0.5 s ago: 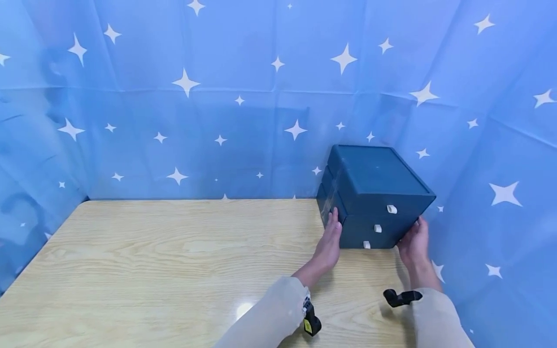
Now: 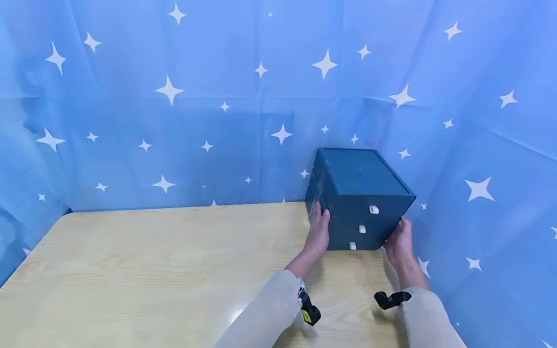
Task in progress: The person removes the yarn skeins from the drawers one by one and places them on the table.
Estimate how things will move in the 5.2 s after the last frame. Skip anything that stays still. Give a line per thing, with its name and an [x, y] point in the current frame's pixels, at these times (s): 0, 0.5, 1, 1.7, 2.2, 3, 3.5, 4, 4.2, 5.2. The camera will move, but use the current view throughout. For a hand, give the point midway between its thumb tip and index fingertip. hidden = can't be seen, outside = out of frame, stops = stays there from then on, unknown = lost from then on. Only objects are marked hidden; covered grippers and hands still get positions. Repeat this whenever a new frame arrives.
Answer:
dark teal three-drawer cabinet: [359, 198] [345, 199] [325, 199] [298, 200] [273, 200] [238, 201] stops
teal drawer with white pull tab: [372, 208] [355, 209] [333, 209] [302, 212] [276, 211] [240, 211] stops
teal drawer with white pull tab: [361, 228] [346, 229] [325, 229] [296, 232] [271, 231] [237, 233] stops
left hand: [328, 205] [314, 207] [291, 208] [264, 208] [238, 209] [205, 215] [203, 214] [203, 215] [202, 213] [200, 181]
right hand: [403, 211] [389, 212] [370, 212] [343, 213] [318, 212] [286, 215] [284, 213] [284, 210] [291, 202] [262, 212]

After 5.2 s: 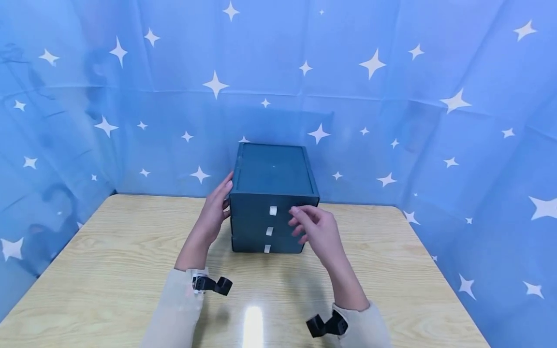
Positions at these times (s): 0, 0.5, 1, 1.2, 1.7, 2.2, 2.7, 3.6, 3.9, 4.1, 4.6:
teal drawer with white pull tab: [273, 209] [273, 209] [275, 209] [274, 210] [275, 222] [275, 242] [276, 249] stops
right hand: [299, 211] [278, 214] [277, 216] [278, 219] [280, 234] [286, 259] [285, 266] [315, 222] [299, 216] [291, 217] [287, 224]

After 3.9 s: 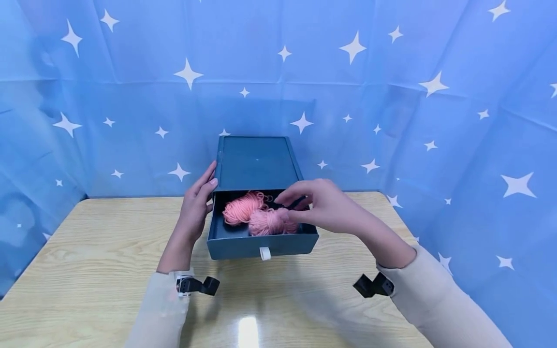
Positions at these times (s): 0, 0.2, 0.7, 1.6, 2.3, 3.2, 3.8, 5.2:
light pink yarn skein: [273, 222] [273, 222] [271, 222] [271, 214] [320, 191] [336, 189] [323, 205] [317, 226]
right hand: [286, 211] [278, 212] [275, 219] [282, 210] [336, 191] [350, 186] [331, 201] [318, 214]

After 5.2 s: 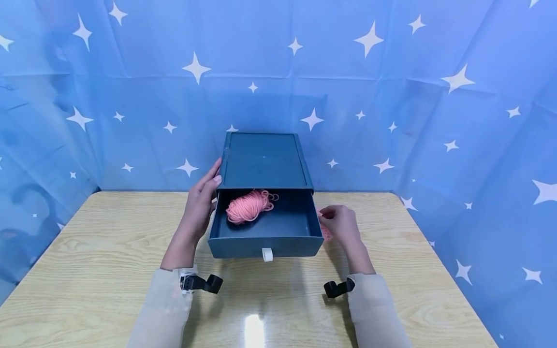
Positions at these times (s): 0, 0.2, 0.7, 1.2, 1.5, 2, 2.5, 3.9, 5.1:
coral pink yarn skein: [247, 207] [247, 207] [247, 207] [247, 207] [247, 207] [247, 210] [250, 218] [278, 195] [355, 187]
right hand: [326, 215] [328, 211] [332, 194] [314, 199] [275, 204] [248, 211] [254, 219] [291, 193] [376, 184]

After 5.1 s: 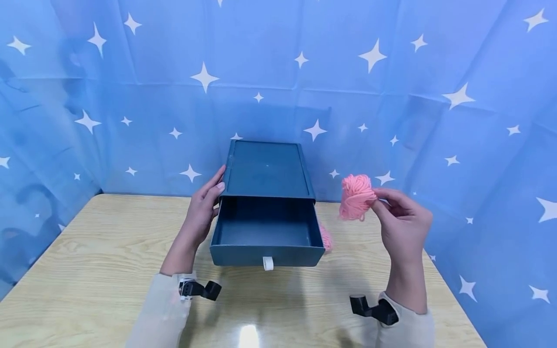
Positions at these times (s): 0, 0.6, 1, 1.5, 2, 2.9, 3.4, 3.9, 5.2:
teal drawer with white pull tab: [268, 256] [268, 256] [268, 256] [268, 256] [268, 256] [268, 256] [268, 256] [267, 253] [268, 221]
coral pink yarn skein: [357, 197] [347, 210] [338, 222] [333, 232] stops
right hand: [378, 195] [363, 203] [349, 215] [345, 222] [340, 225] [351, 215] [295, 265] [276, 275] [277, 237]

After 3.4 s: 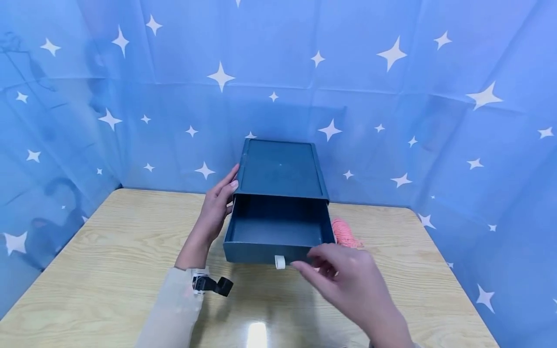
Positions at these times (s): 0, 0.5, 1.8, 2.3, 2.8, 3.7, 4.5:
teal drawer with white pull tab: [280, 255] [279, 253] [281, 221] [281, 210] stops
teal drawer with white pull tab: hidden hidden [274, 232] [274, 232] [274, 232] [277, 237] [278, 264]
right hand: [308, 267] [288, 276] [290, 238] [286, 223] [279, 233] [284, 252] [289, 283]

